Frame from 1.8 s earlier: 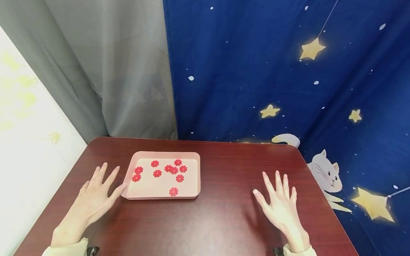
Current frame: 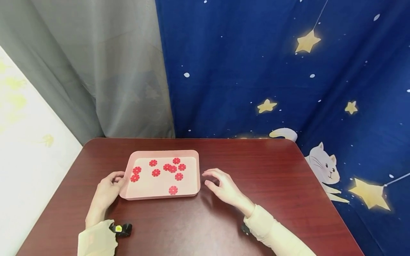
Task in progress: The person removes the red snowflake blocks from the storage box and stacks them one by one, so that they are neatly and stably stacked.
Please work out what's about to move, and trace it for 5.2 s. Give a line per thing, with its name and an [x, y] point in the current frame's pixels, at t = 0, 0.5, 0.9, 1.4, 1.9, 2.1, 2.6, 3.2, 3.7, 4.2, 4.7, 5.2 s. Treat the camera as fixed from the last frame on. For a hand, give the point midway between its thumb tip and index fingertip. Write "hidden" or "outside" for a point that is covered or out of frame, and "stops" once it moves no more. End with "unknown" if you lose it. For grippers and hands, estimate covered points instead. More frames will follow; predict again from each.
red snowflake block: [172, 169] [172, 169] [172, 169] [172, 169] [172, 169] [172, 169] [173, 168] [175, 164] [178, 153] [205, 150] [234, 157] [242, 164]
right hand: [200, 179] [189, 162] [179, 159] [171, 158] [168, 162] [167, 167] [169, 171] [171, 164] [174, 149] [202, 147] [231, 155] [240, 163]

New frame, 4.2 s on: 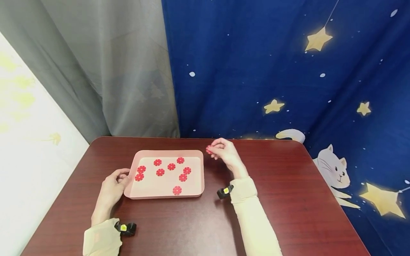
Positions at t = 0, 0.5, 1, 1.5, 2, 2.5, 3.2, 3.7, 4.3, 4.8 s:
red snowflake block: [209, 150] [239, 158] [247, 165] [246, 169] stops
right hand: [207, 148] [236, 156] [246, 165] [244, 168] [244, 168] [243, 163] [231, 156] [208, 150] [182, 146] [179, 156]

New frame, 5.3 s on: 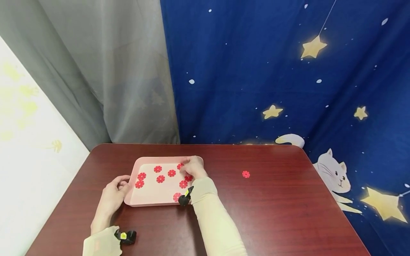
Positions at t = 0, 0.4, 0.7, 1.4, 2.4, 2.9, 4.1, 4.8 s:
red snowflake block: [180, 166] [181, 167] [181, 167] [181, 169] [181, 169] [181, 169] [178, 168] [202, 154]
right hand: [177, 167] [176, 170] [176, 169] [177, 171] [177, 171] [176, 172] [174, 169] [199, 152]

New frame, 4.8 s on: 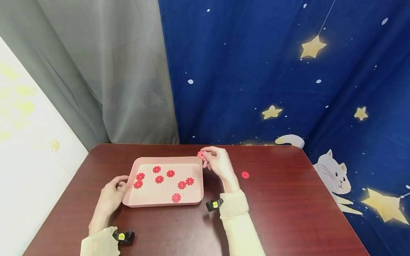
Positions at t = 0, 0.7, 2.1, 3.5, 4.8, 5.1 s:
red snowflake block: [201, 154] [245, 163] [246, 174] stops
right hand: [198, 152] [243, 163] [244, 173] [241, 164] [178, 160] [171, 166]

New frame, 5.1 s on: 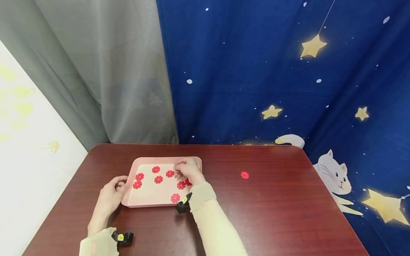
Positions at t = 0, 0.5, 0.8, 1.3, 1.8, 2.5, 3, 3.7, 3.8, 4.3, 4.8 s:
red snowflake block: [170, 174] [170, 174] [169, 174] [170, 174] [168, 173] [172, 173] [172, 174] [172, 171] [171, 170] [180, 158] [214, 155]
right hand: [170, 166] [167, 172] [167, 174] [166, 176] [163, 174] [168, 177] [167, 177] [165, 175] [165, 173] [176, 158] [210, 154]

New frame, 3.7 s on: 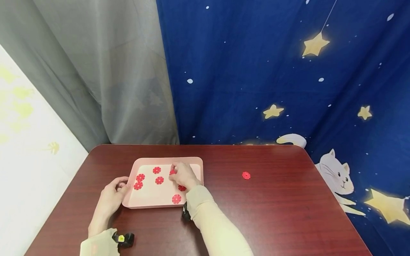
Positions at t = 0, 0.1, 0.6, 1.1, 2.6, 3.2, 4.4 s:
red snowflake block: [173, 172] [172, 171] [181, 159] [215, 156] [247, 174] stops
right hand: [166, 176] [165, 174] [176, 159] [211, 155] [245, 174] [244, 174] [239, 169]

